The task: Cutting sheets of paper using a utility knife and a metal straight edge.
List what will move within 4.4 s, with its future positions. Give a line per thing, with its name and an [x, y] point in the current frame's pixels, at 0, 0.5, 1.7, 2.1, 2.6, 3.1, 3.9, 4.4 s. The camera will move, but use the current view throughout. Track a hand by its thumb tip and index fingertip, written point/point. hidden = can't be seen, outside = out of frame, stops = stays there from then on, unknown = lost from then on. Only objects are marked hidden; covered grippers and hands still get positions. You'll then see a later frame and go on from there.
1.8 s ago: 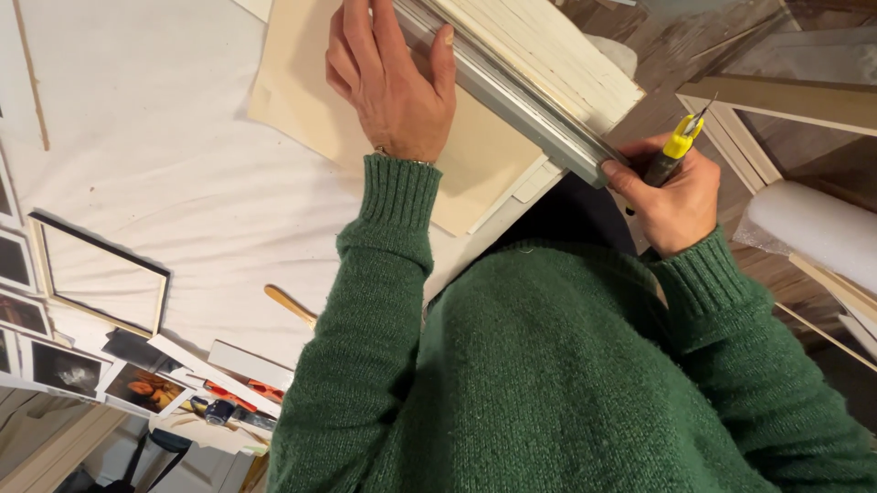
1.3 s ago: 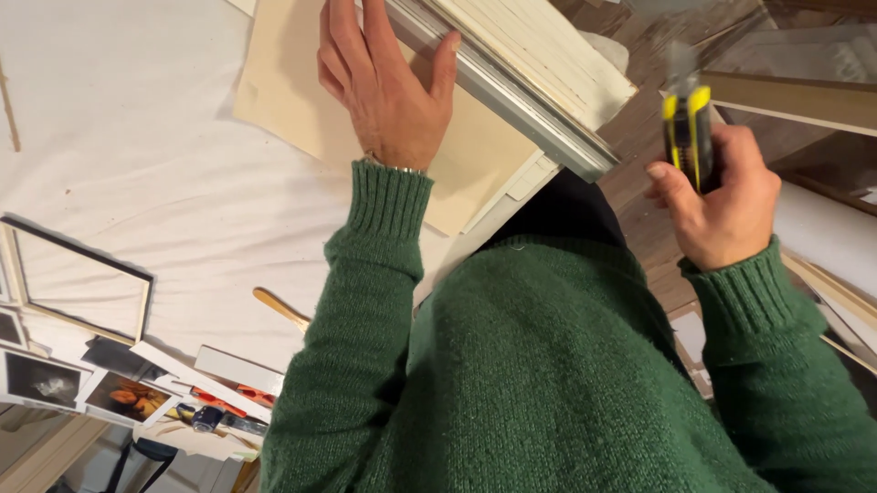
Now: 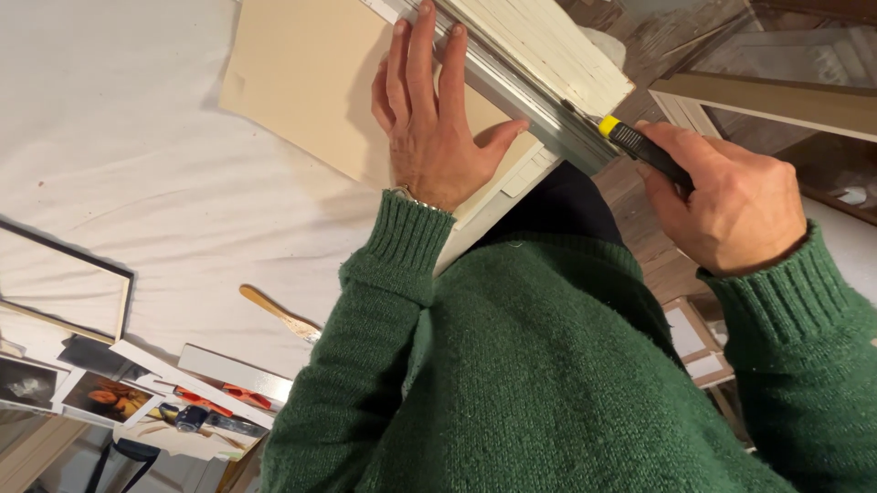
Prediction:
yellow and black utility knife: [639, 147] [627, 96] outside outside [576, 53] [628, 148] [623, 147] [656, 135]
metal straight edge: [493, 73] [490, 73] [457, 57] [458, 55] [476, 64] [484, 68] [482, 68] [502, 53]
left hand: [524, 117]/[451, 27] [523, 129]/[463, 37] [512, 103]/[423, 30] [512, 105]/[415, 21] [518, 117]/[424, 20] [520, 120]/[426, 16] [518, 117]/[426, 13] [543, 73]/[428, 1]
right hand: [647, 169]/[650, 120] [630, 121]/[639, 74] [477, 17]/outside [478, 16]/outside [583, 77]/[589, 24] [640, 177]/[639, 125] [634, 174]/[630, 124] [655, 161]/[673, 112]

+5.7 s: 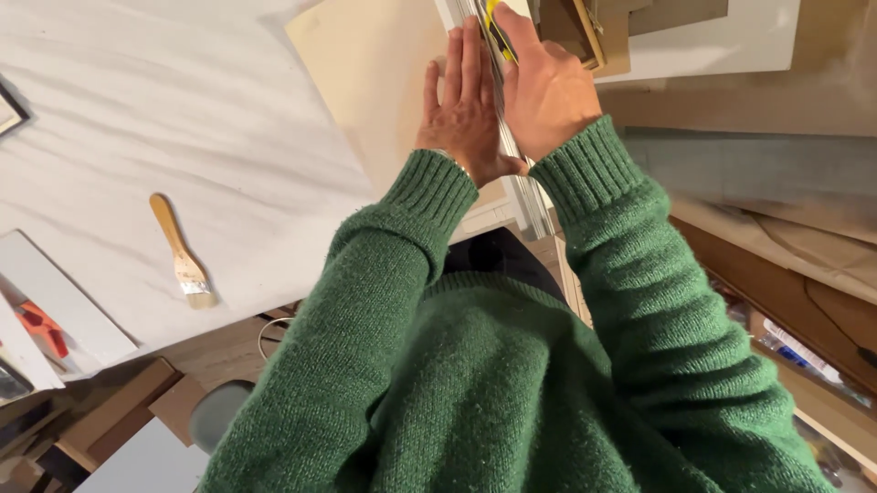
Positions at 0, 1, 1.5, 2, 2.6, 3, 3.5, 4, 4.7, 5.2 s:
yellow and black utility knife: [500, 30] [564, 212] [567, 145] [498, 7] [510, 37] [560, 199] [588, 224] [522, 30] [504, 19] [562, 203]
metal straight edge: [493, 85] [499, 100] [495, 97] [493, 80] [501, 86] [501, 101] [503, 90] [502, 82] [499, 89] [503, 96]
right hand: [511, 63]/[506, 2] [572, 236]/[564, 189] [570, 174]/[572, 121] [506, 40]/outside [519, 71]/[512, 13] [567, 222]/[560, 176] [587, 249]/[589, 202] [528, 64]/[527, 3] [516, 48]/outside [571, 224]/[562, 183]

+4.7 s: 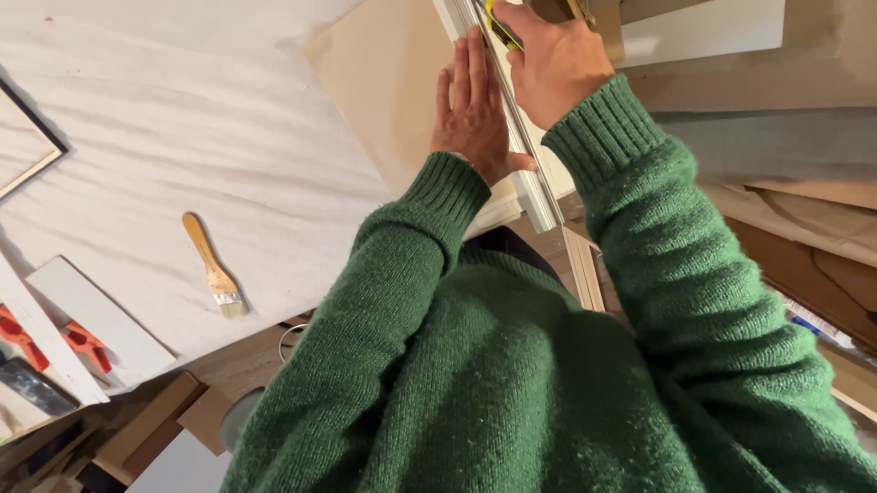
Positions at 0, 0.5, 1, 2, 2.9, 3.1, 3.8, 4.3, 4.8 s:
yellow and black utility knife: [502, 27] [569, 198] [568, 159] [498, 25] [585, 170] [540, 82] [520, 21] [567, 178] [590, 159]
right hand: [514, 54]/[504, 4] [578, 218]/[567, 179] [571, 184]/[567, 136] [509, 49]/[500, 7] [586, 191]/[584, 145] [546, 107]/[542, 60] [519, 41]/[526, 14] [578, 204]/[569, 165] [591, 180]/[589, 132]

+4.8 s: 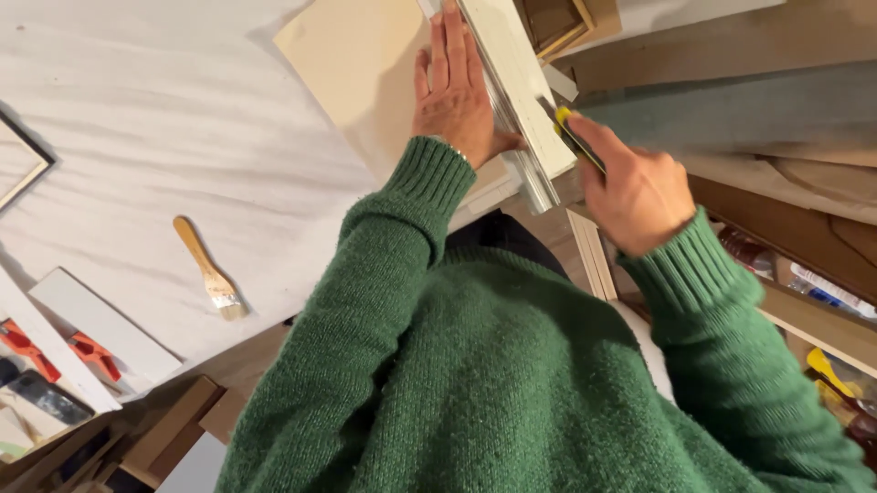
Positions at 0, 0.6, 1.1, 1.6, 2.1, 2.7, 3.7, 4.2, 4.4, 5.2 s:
yellow and black utility knife: [577, 140] outside [529, 103] [587, 175] [499, 14] [496, 23] [573, 188] [513, 16] outside [566, 175]
metal straight edge: [492, 82] [490, 70] [494, 82] [495, 85] [492, 74] stops
left hand: [530, 147]/[456, 27] [528, 143]/[463, 17] [529, 149]/[458, 24] [528, 145]/[458, 22] [526, 143]/[461, 19] [527, 140]/[462, 19] [526, 136]/[459, 10] stops
right hand: [580, 161]/[574, 112] [502, 18]/outside [544, 122]/[532, 83] [592, 200]/[583, 157] [504, 34]/outside [518, 57]/[505, 23] [583, 217]/[573, 176] [518, 53]/outside [499, 14]/outside [578, 205]/[568, 160]

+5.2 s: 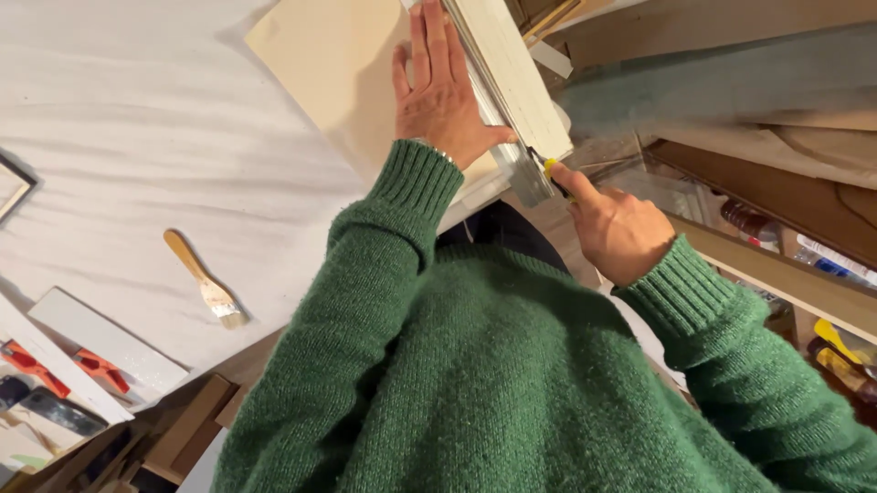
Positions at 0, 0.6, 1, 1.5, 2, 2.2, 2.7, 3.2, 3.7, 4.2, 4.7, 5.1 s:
yellow and black utility knife: [558, 179] [550, 152] [538, 141] [528, 125] [580, 219] [614, 219] [617, 178] [595, 186] [287, 217] [120, 232] stops
metal straight edge: [478, 75] [479, 80] [475, 77] [478, 79] [478, 85] [483, 77] [487, 82] [471, 79] [465, 86] [406, 139] [17, 69] [69, 30]
left hand: [517, 137]/[437, 14] [518, 135]/[436, 15] [515, 136]/[433, 17] [513, 139]/[435, 16] [515, 138]/[437, 14] [518, 136]/[447, 18] [515, 127]/[444, 15] [555, 144]/[500, 76] [304, 213]/[283, 192] [315, 212]/[283, 167] [122, 137]/[111, 131] [183, 58]/[116, 3]
right hand: [572, 209]/[559, 164] [558, 173]/[550, 120] [546, 164]/[538, 111] [533, 145]/[525, 94] [580, 231]/[567, 202] [605, 232]/[605, 187] [583, 197]/[597, 195] [563, 210]/[567, 187] [546, 176]/[551, 162] [484, 246]/[477, 230] [411, 258]/[414, 244] [461, 224]/[469, 212]

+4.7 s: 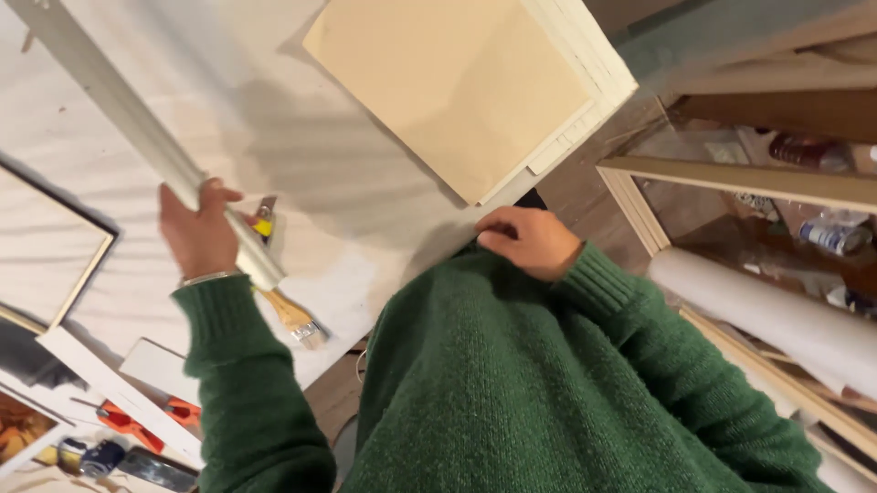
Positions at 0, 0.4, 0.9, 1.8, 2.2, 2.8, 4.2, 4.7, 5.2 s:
metal straight edge: [144, 130] [227, 153] stops
cream paper sheet: [449, 71] [449, 71] [449, 71] [462, 97] [438, 128] [434, 136] [450, 114] stops
left hand: [218, 181]/[208, 179] [258, 99]/[205, 62] [377, 42]/outside [356, 120]/[348, 107] [384, 208]/[379, 202] [396, 220]/[392, 215] [402, 218]/[350, 194] stops
right hand: [484, 240]/[482, 228] [524, 199]/[528, 187] [527, 190]/[529, 178] [555, 163]/[551, 139] [557, 105]/[549, 84] [578, 81]/[577, 52] [582, 102]/[581, 88] stops

